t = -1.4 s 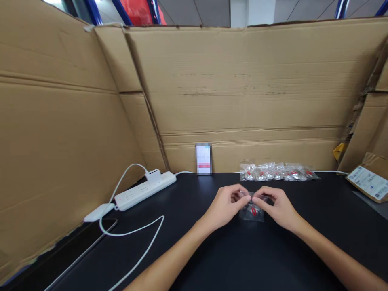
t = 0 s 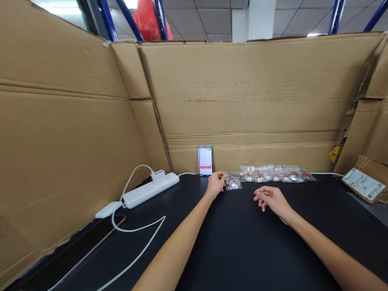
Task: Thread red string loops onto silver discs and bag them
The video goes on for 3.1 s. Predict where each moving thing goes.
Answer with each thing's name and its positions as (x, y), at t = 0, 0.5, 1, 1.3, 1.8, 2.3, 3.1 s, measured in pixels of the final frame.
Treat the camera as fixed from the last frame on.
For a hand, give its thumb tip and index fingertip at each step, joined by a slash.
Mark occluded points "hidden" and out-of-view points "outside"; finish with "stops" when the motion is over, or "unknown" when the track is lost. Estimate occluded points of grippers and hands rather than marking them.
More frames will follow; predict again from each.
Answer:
clear bag with silver disc and red string: (233, 183) (235, 175) (237, 174) (237, 174) hidden hidden hidden
clear bag with silver disc and red string: (306, 175) (306, 175) (306, 175) (305, 174) (295, 172) (297, 174) (295, 193)
left hand: (227, 175)/(228, 177) (228, 169)/(230, 169) (237, 176)/(235, 169) (252, 183)/(240, 170) (276, 177)/(261, 169) (279, 177)/(267, 167) (272, 193)/(273, 192)
right hand: (255, 193)/(255, 195) (254, 191)/(255, 193) (265, 187)/(263, 183) (291, 173)/(301, 167) (282, 176)/(284, 170) (295, 175)/(295, 168) (293, 195)/(298, 193)

